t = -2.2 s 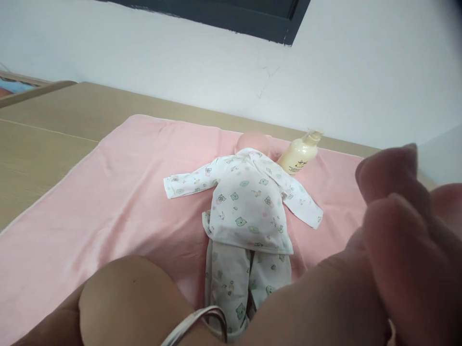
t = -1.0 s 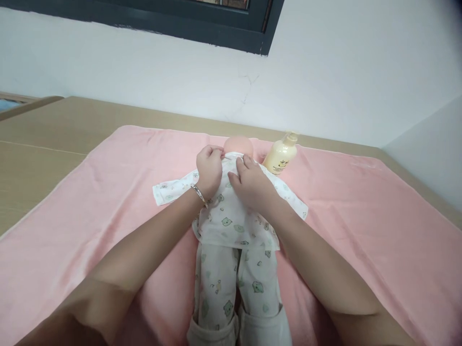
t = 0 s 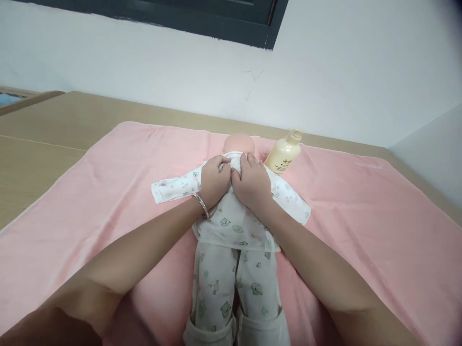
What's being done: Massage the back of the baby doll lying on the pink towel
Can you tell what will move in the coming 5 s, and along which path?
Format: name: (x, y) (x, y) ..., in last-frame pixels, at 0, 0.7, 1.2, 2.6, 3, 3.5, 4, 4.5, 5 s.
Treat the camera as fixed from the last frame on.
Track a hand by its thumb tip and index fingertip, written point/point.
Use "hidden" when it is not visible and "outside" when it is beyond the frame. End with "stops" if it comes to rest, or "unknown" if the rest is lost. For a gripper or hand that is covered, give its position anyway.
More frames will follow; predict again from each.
left hand: (225, 166)/(231, 165) (226, 166)/(232, 165) (226, 166)/(232, 165) (233, 171)/(231, 179) (233, 169)/(229, 178) (234, 167)/(228, 175) (237, 171)/(232, 179) stops
right hand: (237, 169)/(242, 155) (237, 168)/(239, 158) (237, 169)/(239, 158) (244, 172)/(248, 174) (243, 171)/(248, 173) (245, 166)/(248, 177) (246, 165)/(247, 170) stops

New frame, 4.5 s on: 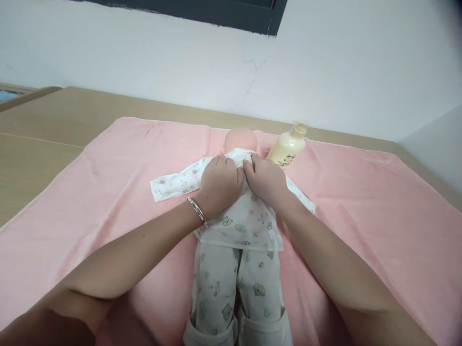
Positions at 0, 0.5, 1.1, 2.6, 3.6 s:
left hand: (238, 168)/(233, 176) (238, 168)/(234, 176) (234, 163)/(234, 167) (227, 161)/(235, 159) (241, 156)/(235, 136)
right hand: (247, 161)/(249, 167) (247, 161)/(249, 167) (245, 172)/(252, 175) (238, 170)/(232, 157) (311, 121)/(315, 94)

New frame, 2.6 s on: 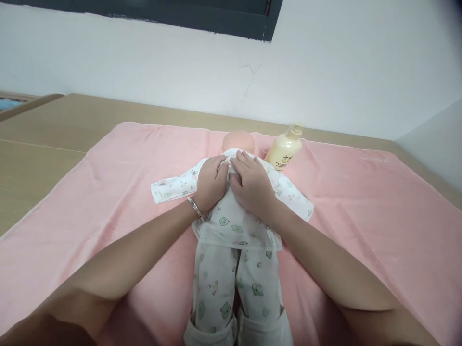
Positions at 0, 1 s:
left hand: (225, 163)/(233, 161) (239, 158)/(233, 139)
right hand: (236, 172)/(230, 159) (305, 123)/(309, 97)

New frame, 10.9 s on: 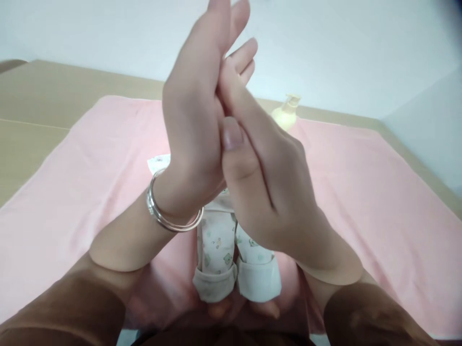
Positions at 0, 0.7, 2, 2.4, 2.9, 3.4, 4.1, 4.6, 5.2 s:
baby doll in white patterned pajamas: (225, 199) (233, 186) stops
left hand: outside/(289, 64) (228, 134)/(234, 133) (224, 142)/(230, 133) (224, 142)/(230, 134) (224, 141)/(230, 133) (222, 142)/(225, 132) (219, 142)/(225, 134) (225, 141)/(226, 136) (230, 144)/(228, 150)

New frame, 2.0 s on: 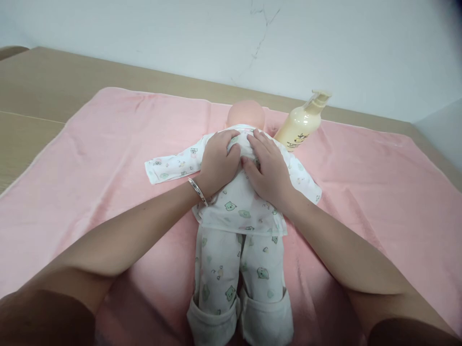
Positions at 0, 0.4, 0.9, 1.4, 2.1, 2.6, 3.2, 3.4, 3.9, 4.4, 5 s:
left hand: (233, 146)/(241, 135) (234, 146)/(241, 136) (234, 145)/(241, 136) (231, 146)/(235, 134) (228, 145)/(235, 136) (235, 144)/(235, 138) (241, 149)/(237, 155) (239, 141)/(231, 155) (240, 143)/(232, 155) (244, 152)/(239, 159) (237, 143)/(236, 142)
right hand: (245, 159)/(244, 138) (244, 158)/(243, 138) (245, 158)/(243, 137) (246, 151)/(249, 132) (247, 159)/(246, 140) (251, 147)/(252, 139) (249, 152)/(253, 143) (249, 156)/(251, 150) (251, 154)/(253, 159) (253, 148)/(253, 149) (249, 152)/(252, 133)

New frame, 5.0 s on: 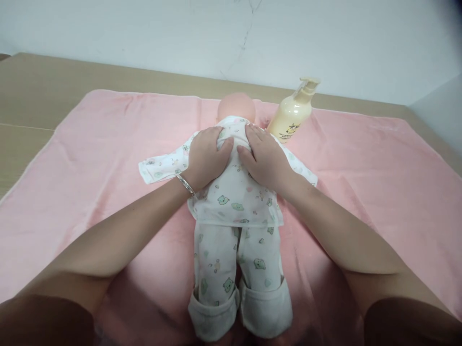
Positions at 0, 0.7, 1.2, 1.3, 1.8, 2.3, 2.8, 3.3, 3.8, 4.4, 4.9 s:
left hand: (228, 138)/(227, 136) (228, 138)/(227, 134) (228, 139)/(227, 135) (228, 139)/(228, 139) (228, 139)/(227, 136) (228, 138)/(227, 136) (232, 150)/(232, 151) (231, 148)/(224, 157) (227, 139)/(220, 153) (226, 138)/(218, 150) (228, 141)/(220, 156)
right hand: (241, 146)/(243, 126) (240, 146)/(242, 127) (240, 146)/(243, 126) (240, 146)/(244, 127) (240, 146)/(243, 127) (240, 146)/(242, 127) (240, 147)/(241, 131) (242, 144)/(243, 134) (240, 152)/(238, 145) (242, 150)/(239, 149) (243, 147)/(243, 149)

